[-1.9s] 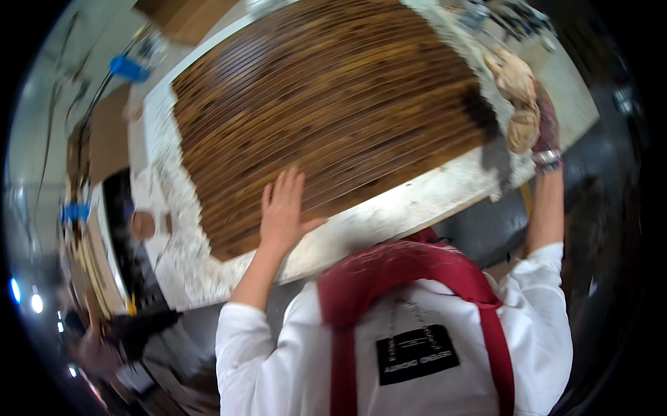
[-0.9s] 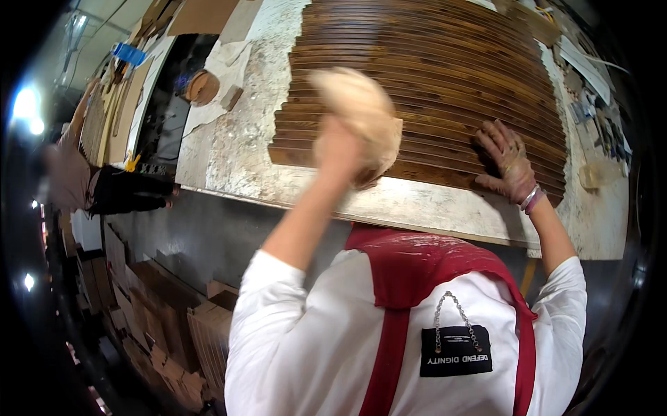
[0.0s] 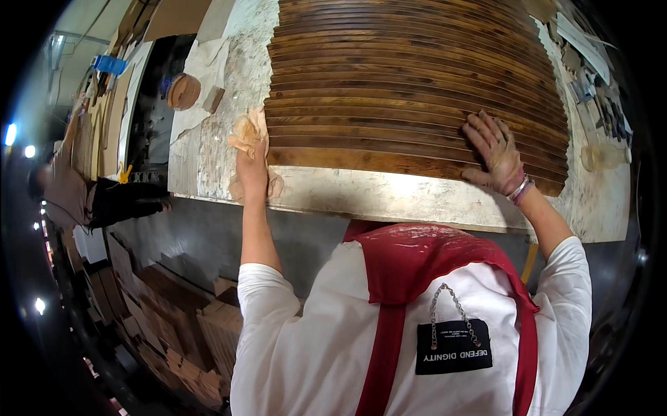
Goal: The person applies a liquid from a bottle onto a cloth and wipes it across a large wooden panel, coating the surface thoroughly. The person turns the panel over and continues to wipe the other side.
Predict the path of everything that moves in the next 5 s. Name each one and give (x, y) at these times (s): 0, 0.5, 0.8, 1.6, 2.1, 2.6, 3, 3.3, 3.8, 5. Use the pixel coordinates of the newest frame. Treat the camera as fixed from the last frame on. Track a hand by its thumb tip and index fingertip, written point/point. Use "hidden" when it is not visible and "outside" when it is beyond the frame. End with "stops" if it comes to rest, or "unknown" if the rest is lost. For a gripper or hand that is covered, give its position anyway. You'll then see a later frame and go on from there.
stained beige cloth: (250, 140) (301, 125) (256, 147) (323, 130) (249, 123) (315, 102) (329, 109) (274, 109) (432, 99) (316, 100)
left hand: (259, 139)/(252, 136) (289, 150)/(272, 125) (267, 150)/(264, 148) (337, 156)/(327, 146) (253, 145)/(250, 137) (307, 127)/(305, 110) (310, 134)/(313, 119) (276, 137)/(280, 121) (433, 128)/(443, 113) (308, 114)/(304, 106)

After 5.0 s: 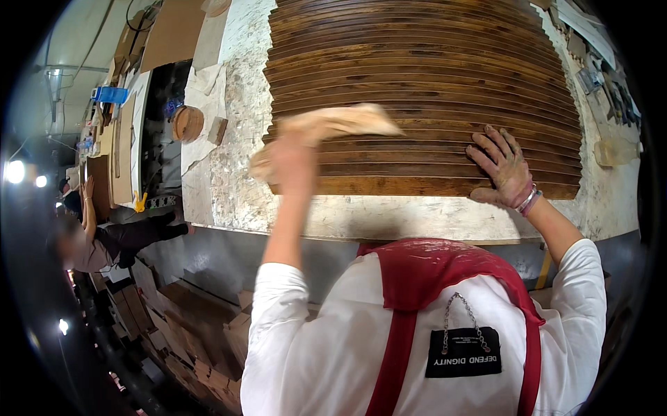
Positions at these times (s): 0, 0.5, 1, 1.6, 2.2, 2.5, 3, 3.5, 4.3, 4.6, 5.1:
stained beige cloth: (318, 127) (250, 130) (436, 126) (437, 144) (344, 155) (391, 173) (505, 161) (397, 112) (466, 85) (541, 88) (408, 85)
left hand: (311, 143)/(306, 135) (252, 143)/(245, 144) (441, 158)/(436, 148) (440, 181)/(450, 174) (354, 180)/(348, 176) (401, 201)/(395, 173) (377, 189)/(370, 152) (352, 124)/(346, 93) unknown
right hand: (475, 195)/(471, 148) (475, 197)/(471, 151) (471, 191)/(467, 143) (467, 188)/(467, 138) (470, 186)/(470, 138) (402, 215)/(391, 168) (517, 175)/(529, 156) (424, 128)/(421, 113) (501, 107)/(496, 87) (549, 97)/(545, 85) (488, 123)/(481, 87)

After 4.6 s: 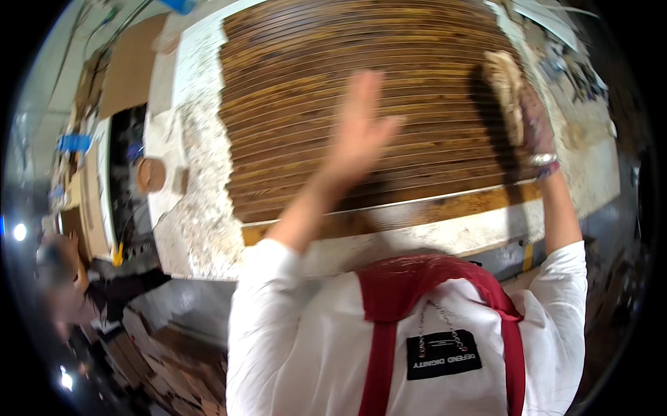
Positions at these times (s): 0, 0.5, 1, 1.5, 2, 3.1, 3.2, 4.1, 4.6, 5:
stained beige cloth: (505, 92) (368, 113) (289, 129) (207, 156) (268, 107) (305, 41) (237, 54) (304, 13) (418, 23) (489, 39)
left hand: (388, 118)/(374, 77) (343, 135)/(343, 117) (267, 158)/(264, 150) (219, 175)/(215, 168) (277, 129)/(272, 115) (290, 65)/(282, 49) (236, 79)/(229, 70) (264, 73)/(250, 52) (276, 79)/(261, 60) (269, 80)/(258, 63)
right hand: (514, 101)/(509, 88) (454, 137)/(443, 102) (452, 136)/(441, 101) (450, 139)/(439, 102) (451, 139)/(440, 102) (459, 88)/(456, 60) (456, 87)/(452, 60) (302, 52)/(294, 43) (425, 48)/(417, 44) (492, 55)/(493, 59)

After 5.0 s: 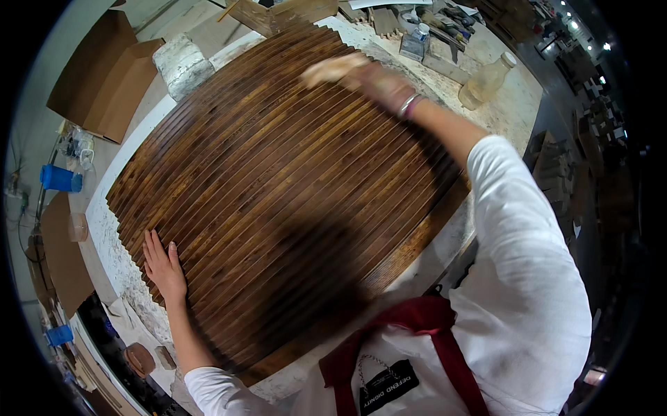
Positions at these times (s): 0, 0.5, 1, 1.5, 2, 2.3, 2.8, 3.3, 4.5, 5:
stained beige cloth: (333, 71) (365, 85) (412, 86) (305, 111) (414, 97) (380, 116) (438, 102) (268, 111) (298, 41) (287, 52)
left hand: (170, 245)/(152, 232) (167, 244)/(149, 230) (268, 242)/(247, 206) (192, 196)/(174, 177) (293, 219)/(289, 185) unknown
right hand: (345, 87)/(348, 88) (381, 95)/(388, 99) (417, 104)/(415, 100) (333, 106)/(335, 111) (411, 123)/(406, 125) (385, 134)/(382, 138) (427, 96)/(425, 94) (302, 110)/(301, 112) (307, 43)/(308, 48) (302, 44)/(294, 43)

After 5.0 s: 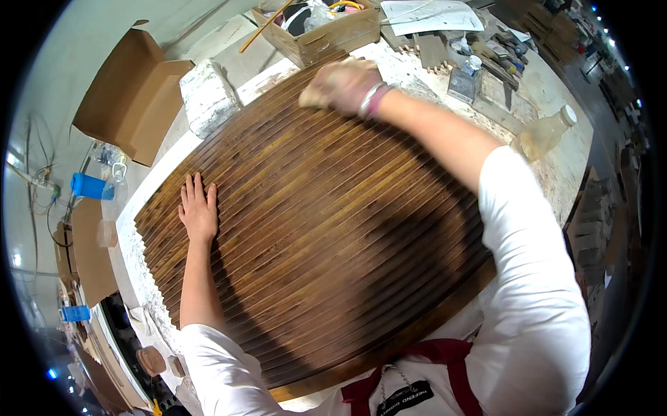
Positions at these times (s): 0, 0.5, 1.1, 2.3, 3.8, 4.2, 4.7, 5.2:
stained beige cloth: (321, 88) (346, 73) (312, 72) (369, 56) (380, 60) (381, 76) (279, 106) (128, 232)
right hand: (338, 80)/(329, 78) (353, 80)/(342, 78) (330, 75)/(331, 76) (379, 59)/(373, 60) (367, 57)/(373, 53) (372, 70)/(373, 67) (335, 134)/(335, 106) (336, 142)/(333, 114)

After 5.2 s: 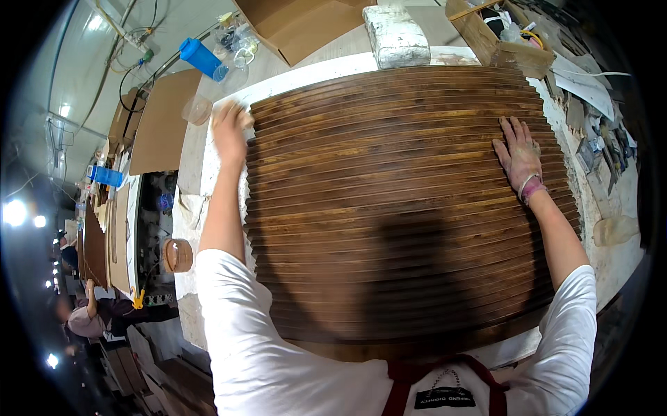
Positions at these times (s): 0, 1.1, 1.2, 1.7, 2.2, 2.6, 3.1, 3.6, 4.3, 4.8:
stained beige cloth: (235, 114) (246, 100) (268, 72) (571, 153) (590, 191) stops
panel of stained wooden slats: (401, 187) (401, 187) (401, 187) (422, 186) (429, 201) (433, 205) (416, 212) stops
single stained wooden slat: (427, 348) (427, 348) (427, 348) (427, 348) (427, 348) (427, 348) (434, 310) (424, 313) (421, 318) (426, 312)
left hand: (248, 112)/(252, 103) (251, 98)/(245, 92) (296, 76)/(285, 64) (400, 78)/(389, 66) (380, 88)/(364, 85) (376, 116)/(362, 103) (210, 296)/(206, 285) (275, 346)/(264, 337) (278, 352)/(259, 341) (234, 333)/(235, 315)
right hand: (498, 143)/(505, 119) (497, 144)/(505, 120) (501, 145)/(510, 121) (587, 167)/(592, 148) (553, 330)/(564, 316) (555, 313)/(568, 299) (559, 293)/(563, 281) (569, 278)/(572, 265) (572, 281)/(575, 267) (586, 269)/(588, 247)

